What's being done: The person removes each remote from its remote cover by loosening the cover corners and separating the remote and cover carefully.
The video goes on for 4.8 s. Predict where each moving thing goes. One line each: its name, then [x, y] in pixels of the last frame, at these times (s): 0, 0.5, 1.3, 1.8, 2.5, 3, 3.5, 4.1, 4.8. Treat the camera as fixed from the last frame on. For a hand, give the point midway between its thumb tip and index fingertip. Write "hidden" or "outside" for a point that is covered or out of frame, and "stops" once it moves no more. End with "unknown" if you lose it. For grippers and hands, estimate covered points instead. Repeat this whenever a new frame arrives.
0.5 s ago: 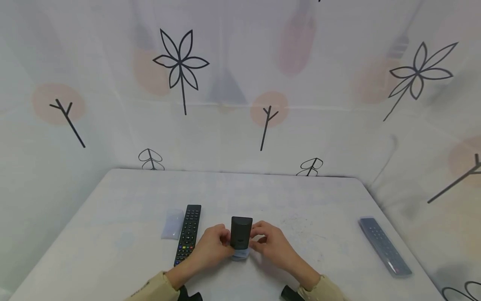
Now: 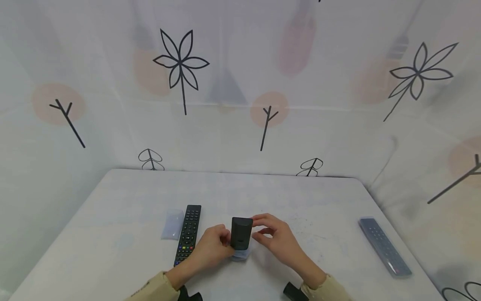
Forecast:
black remote with white label: [240, 236] [240, 236] [239, 239] [240, 238] [243, 236] [242, 237] [242, 237] [246, 231] [252, 225]
translucent remote cover: [240, 254] [240, 255] [240, 255] [241, 254] [239, 255] [238, 255] [235, 254] [232, 245] [229, 227]
left hand: [238, 249] [239, 249] [239, 250] [240, 249] [238, 238] [242, 229] [244, 232] [242, 226] [235, 219]
right hand: [256, 231] [254, 229] [243, 235] [245, 234] [249, 226] [248, 228] [249, 228] [260, 218] [270, 211]

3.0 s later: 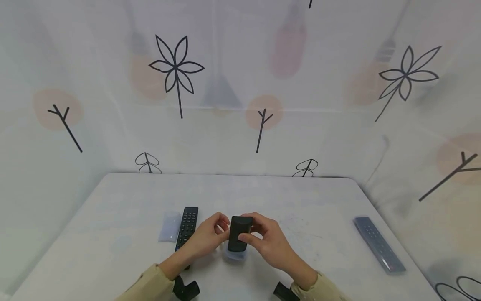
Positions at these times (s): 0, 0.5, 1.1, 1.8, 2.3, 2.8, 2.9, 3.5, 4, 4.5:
black remote with white label: [238, 237] [238, 237] [242, 230] [248, 224] [246, 219] [246, 216] [246, 216] [243, 223] [242, 226] [243, 227]
translucent remote cover: [234, 255] [232, 254] [229, 245] [226, 228] [221, 218] [222, 213] [222, 214] [220, 217] [217, 220] [218, 221]
left hand: [238, 229] [241, 232] [238, 226] [231, 220] [227, 215] [227, 213] [227, 213] [228, 217] [224, 217] [222, 218]
right hand: [244, 228] [244, 228] [256, 217] [266, 211] [269, 209] [272, 216] [271, 218] [269, 224] [268, 227] [270, 228]

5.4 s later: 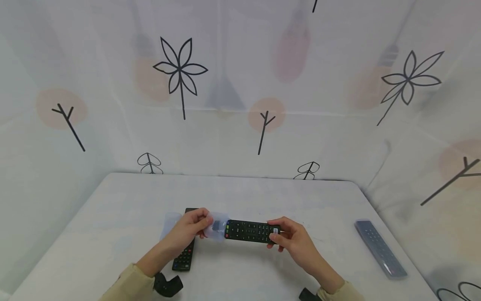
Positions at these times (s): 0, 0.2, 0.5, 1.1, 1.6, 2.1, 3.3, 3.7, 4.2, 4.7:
black remote with white label: [245, 231] [245, 231] [247, 231] [253, 227] [254, 226] [255, 226] [264, 230] [267, 231] [265, 238] [262, 243]
translucent remote cover: [216, 226] [216, 226] [215, 226] [220, 222] [220, 221] [217, 221] [213, 222] [209, 221] [203, 233] [204, 234]
left hand: [219, 222] [218, 221] [218, 213] [217, 219] [215, 219] [212, 219] [205, 217] [205, 216] [207, 218] [210, 218]
right hand: [274, 231] [275, 231] [277, 231] [283, 227] [285, 227] [286, 228] [295, 230] [298, 231] [295, 232] [290, 236]

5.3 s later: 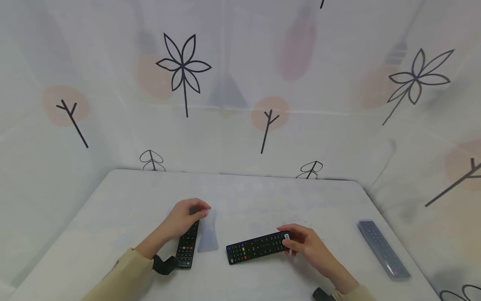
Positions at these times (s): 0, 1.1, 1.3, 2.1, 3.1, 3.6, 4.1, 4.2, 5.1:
black remote with white label: [260, 247] [257, 246] [256, 244] [257, 238] [247, 233] [240, 232] [233, 231] [232, 231] [226, 233]
right hand: [287, 237] [283, 235] [282, 233] [285, 225] [271, 215] [262, 211] [251, 208] [248, 209] [236, 212]

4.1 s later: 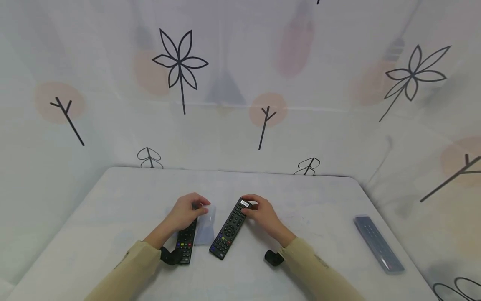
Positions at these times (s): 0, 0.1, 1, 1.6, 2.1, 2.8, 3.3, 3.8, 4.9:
right hand: [249, 205] [246, 206] [233, 210] [232, 210] [237, 207] [266, 200] [300, 201] [340, 209] [378, 222]

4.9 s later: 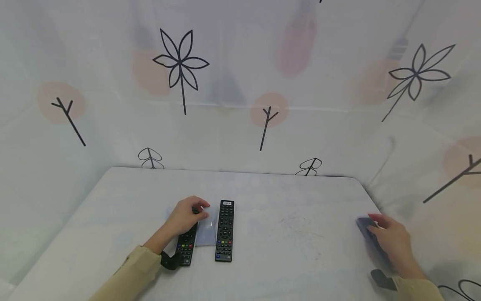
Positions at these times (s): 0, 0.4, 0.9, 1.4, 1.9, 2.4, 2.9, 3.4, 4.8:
remote in bluish translucent cover: [376, 242] [375, 241] [373, 240] [348, 237] [317, 231] [294, 232] [271, 235] [265, 233] [257, 237]
left hand: [215, 212] [215, 211] [214, 211] [217, 215] [234, 230] [250, 246] [260, 249] [257, 245] [254, 242]
right hand: [380, 223] [382, 225] [377, 228] [355, 217] [326, 212] [306, 214] [284, 220] [280, 218] [280, 217]

